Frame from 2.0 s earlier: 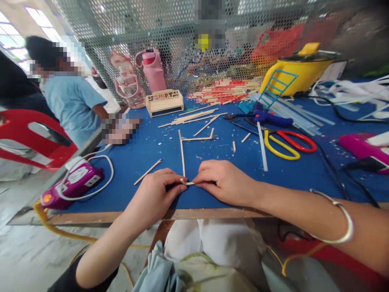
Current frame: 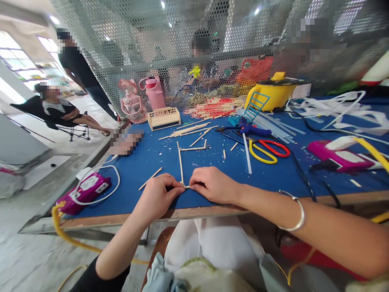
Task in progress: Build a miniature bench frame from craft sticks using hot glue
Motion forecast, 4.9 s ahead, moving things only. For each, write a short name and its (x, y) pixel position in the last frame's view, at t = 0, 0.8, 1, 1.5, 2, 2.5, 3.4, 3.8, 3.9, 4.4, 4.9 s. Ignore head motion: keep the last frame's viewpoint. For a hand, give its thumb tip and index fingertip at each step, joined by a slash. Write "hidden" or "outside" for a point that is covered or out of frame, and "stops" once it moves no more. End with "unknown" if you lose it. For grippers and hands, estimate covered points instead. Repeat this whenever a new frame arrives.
L-shaped craft stick frame: (182, 171) (182, 171) (181, 172) (182, 173) (181, 173) (181, 174) (181, 174) (177, 167) stops
left hand: (184, 188)/(183, 190) (185, 187)/(186, 190) (187, 187)/(186, 191) (184, 192)/(185, 185) (183, 189)/(184, 188) (181, 187)/(182, 190) (177, 188)/(176, 168) (170, 179)/(171, 163) (166, 176)/(168, 163) (175, 191)/(176, 194) (151, 191)/(152, 183)
right hand: (192, 186)/(191, 189) (193, 187)/(191, 190) (193, 188)/(192, 191) (195, 188)/(191, 189) (195, 187)/(192, 189) (191, 186)/(189, 190) (204, 136)/(202, 136) (203, 118)/(200, 114) (203, 122)/(200, 121) (201, 170)/(199, 173) (197, 177)/(197, 178)

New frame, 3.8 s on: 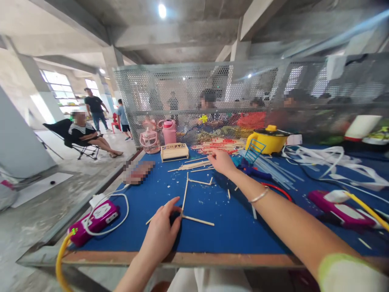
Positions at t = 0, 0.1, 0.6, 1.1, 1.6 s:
left hand: (176, 215)/(179, 197) (173, 211)/(175, 198) (181, 230)/(181, 233) (159, 226)/(159, 217) (180, 216)/(182, 216)
right hand: (209, 158)/(206, 154) (209, 163)/(207, 161) (207, 209)/(204, 212) (203, 215)/(202, 217) (191, 217)/(189, 217)

